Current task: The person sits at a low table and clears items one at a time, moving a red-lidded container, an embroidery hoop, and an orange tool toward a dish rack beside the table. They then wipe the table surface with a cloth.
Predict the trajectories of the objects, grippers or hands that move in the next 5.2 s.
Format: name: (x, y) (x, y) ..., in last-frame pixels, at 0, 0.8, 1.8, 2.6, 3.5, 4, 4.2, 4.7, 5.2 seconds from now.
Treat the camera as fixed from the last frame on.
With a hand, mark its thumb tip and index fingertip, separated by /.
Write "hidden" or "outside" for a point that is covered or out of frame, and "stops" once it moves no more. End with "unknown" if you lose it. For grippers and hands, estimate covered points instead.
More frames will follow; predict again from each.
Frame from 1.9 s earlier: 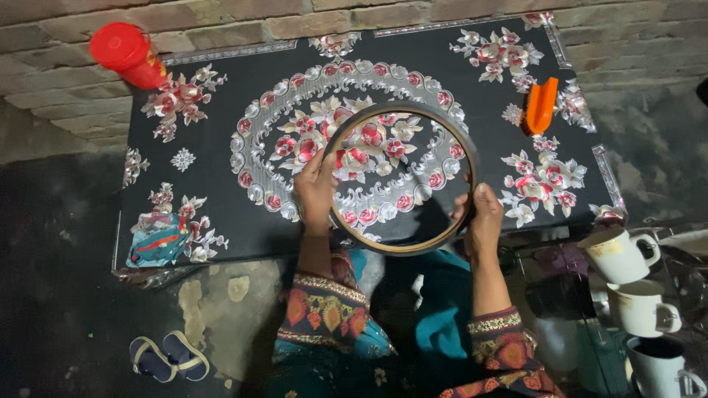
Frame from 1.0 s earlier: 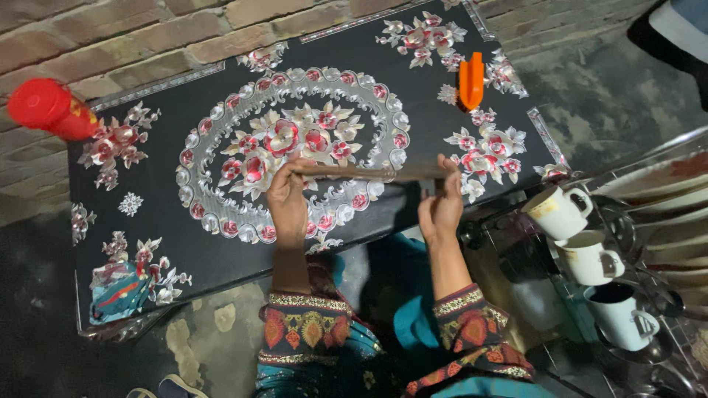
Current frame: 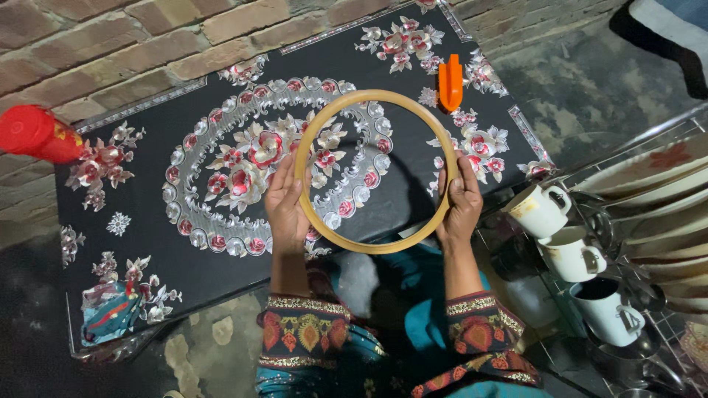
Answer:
tan and gray ring hoop: (376, 171) (380, 171) (395, 194) (398, 171) (399, 169) (392, 164) (394, 165) (405, 177) (392, 173)
left hand: (299, 181)/(291, 156) (301, 178)/(294, 168) (327, 184)/(326, 191) (313, 176)/(313, 155) (320, 182)/(315, 155) (325, 183)/(316, 158) (328, 186)/(321, 160) (333, 188)/(331, 172) (316, 179)/(318, 172)
right hand: (455, 177)/(462, 156) (458, 180)/(469, 162) (482, 182)/(495, 161) (481, 182)/(500, 161) (487, 172)/(481, 157) (469, 168)/(465, 160) (471, 168)/(468, 158) (488, 171)/(470, 161) (458, 182)/(468, 146)

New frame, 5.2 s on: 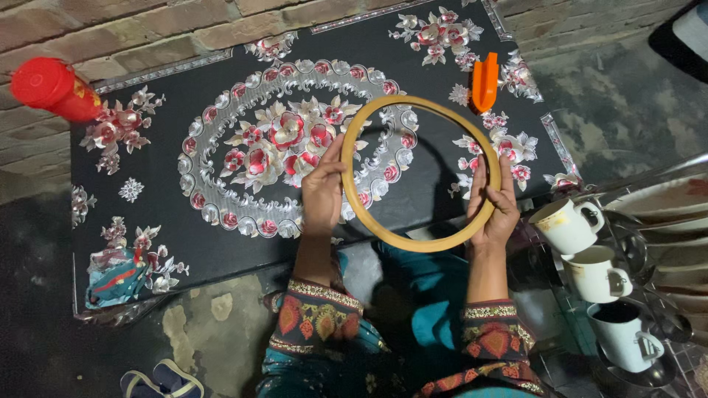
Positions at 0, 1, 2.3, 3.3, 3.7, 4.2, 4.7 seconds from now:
tan and gray ring hoop: (421, 174) (398, 189) (397, 214) (416, 206) (446, 163) (420, 158) (401, 182)
left hand: (342, 171)/(346, 164) (328, 161)/(339, 159) (378, 182)/(377, 179) (364, 169)/(368, 170) (355, 163)/(365, 159) (333, 161)/(334, 142) (346, 170)/(345, 155)
right hand: (488, 191)/(503, 155) (470, 178)/(467, 170) (439, 187)/(436, 180) (514, 185)/(496, 182) (535, 196)/(518, 189) (513, 179)/(505, 165) (466, 180)/(468, 168)

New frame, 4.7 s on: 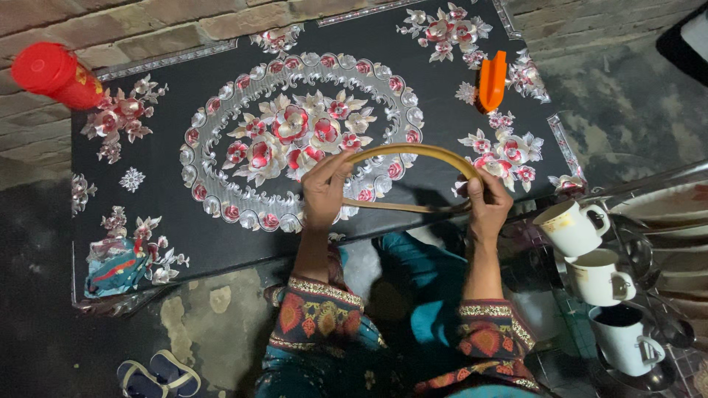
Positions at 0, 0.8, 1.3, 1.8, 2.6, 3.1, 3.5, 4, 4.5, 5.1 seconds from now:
tan and gray ring hoop: (406, 179) (412, 182) (425, 177) (443, 180) (419, 153) (424, 151) (440, 180) (434, 177) (430, 171) (410, 186)
left hand: (350, 166)/(350, 150) (365, 165)/(366, 152) (361, 166)/(360, 153) (361, 175)/(372, 159) (341, 156)/(345, 139) (342, 156)/(351, 142) (359, 168)/(370, 165) (359, 164)/(355, 130) (347, 160)/(347, 139) (340, 160)/(348, 155)
right hand: (471, 179)/(473, 166) (466, 180)/(471, 170) (500, 178)/(497, 171) (543, 193)/(523, 174) (497, 187)/(520, 161) (491, 180)/(511, 158) (525, 188)/(531, 170) (509, 189)/(517, 155) (504, 185)/(517, 152) (477, 182)/(483, 165)

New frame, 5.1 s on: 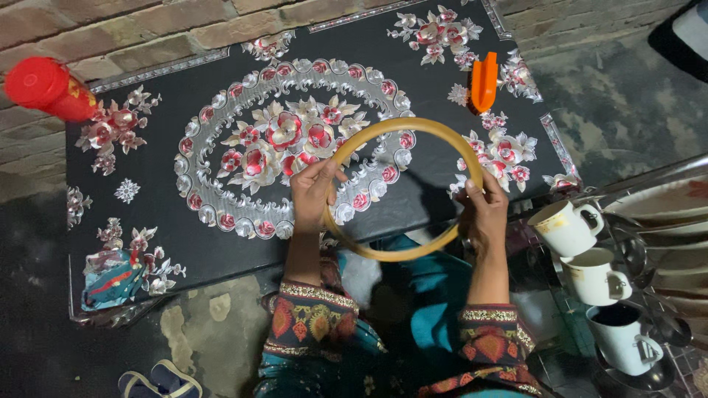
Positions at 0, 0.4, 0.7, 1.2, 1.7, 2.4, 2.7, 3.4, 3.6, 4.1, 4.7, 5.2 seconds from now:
tan and gray ring hoop: (402, 189) (393, 186) (385, 190) (375, 178) (384, 183) (377, 169) (391, 180) (413, 161) (429, 148) (464, 136) (509, 134) (538, 129)
left hand: (330, 165)/(339, 160) (327, 157)/(330, 150) (340, 160)/(318, 134) (408, 195)/(426, 167) (389, 184)/(411, 156) (324, 148)/(337, 134) (358, 168)/(349, 149) (383, 171)/(369, 140) (387, 165)/(370, 133) (398, 160)/(383, 123) (435, 169)/(414, 138) (456, 167)/(434, 128)
right hand: (469, 183)/(474, 166) (463, 180)/(457, 164) (446, 184)/(438, 169) (439, 181)/(429, 166) (453, 183)/(439, 173) (433, 204)/(433, 196) (426, 194)/(437, 208) (466, 185)/(477, 174) (480, 186)/(496, 172) (507, 188)/(534, 171) (538, 185)/(573, 168) (558, 188)/(593, 176)

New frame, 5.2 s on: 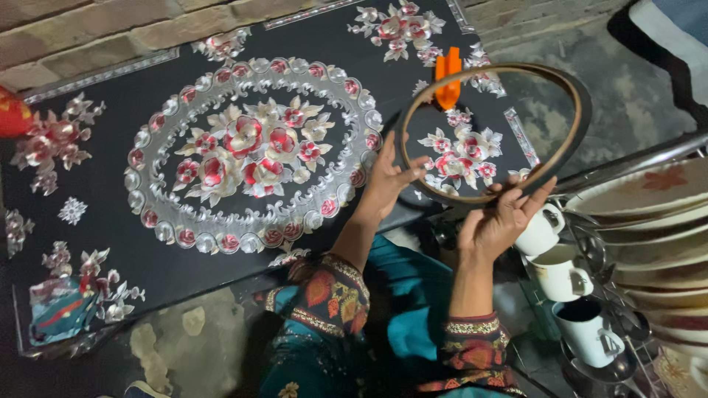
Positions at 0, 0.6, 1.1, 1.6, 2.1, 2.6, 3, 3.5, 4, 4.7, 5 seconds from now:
tan and gray ring hoop: (492, 136) (557, 117) (574, 119) (590, 130) (584, 167) stops
orange plastic scrub brush: (447, 80) (447, 80) (447, 80) (447, 80) (447, 80) (447, 80) (447, 80) (447, 80) (447, 80) (452, 90) (444, 108)
left hand: (418, 172)/(395, 131) (467, 122)/(461, 81) (490, 108)/(497, 64) (523, 108)/(550, 58) (522, 154)/(540, 127) (500, 152)/(506, 137) (475, 163)/(473, 150) (478, 148)/(482, 141) (457, 111)/(455, 94) (461, 112)/(458, 101) (444, 127)/(441, 117)
right hand: (517, 192)/(550, 178) (504, 170)/(578, 169) (502, 168)/(578, 175) (493, 170)/(561, 176) (475, 185)/(540, 192) (455, 184)/(517, 176) (447, 182)/(503, 167) (445, 180)/(493, 162) (439, 175)/(478, 153) stops

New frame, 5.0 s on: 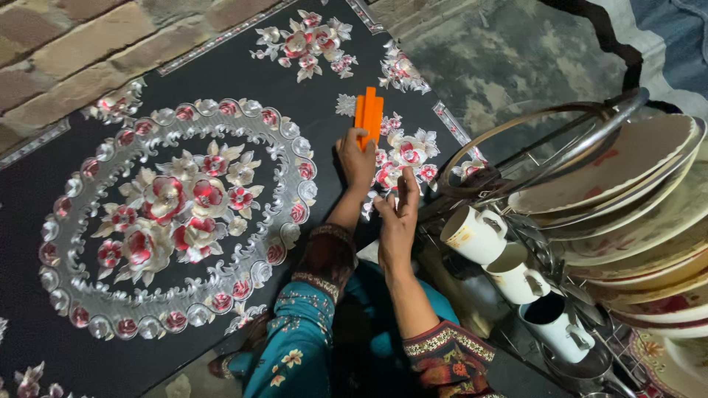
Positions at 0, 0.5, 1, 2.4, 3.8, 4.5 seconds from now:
orange plastic scrub brush: (368, 118) (370, 171) (339, 208) (299, 232) (304, 228) (314, 221)
left hand: (372, 139)/(366, 130) (363, 192)/(360, 174) (324, 218)/(327, 201) (322, 239)/(266, 206) (298, 222)/(293, 219) (304, 220)/(306, 217)
right hand: (377, 203)/(406, 169) (378, 203)/(399, 172) (345, 218)/(342, 189) (319, 238)/(318, 221) (334, 232)/(318, 227) (324, 228)/(324, 197)

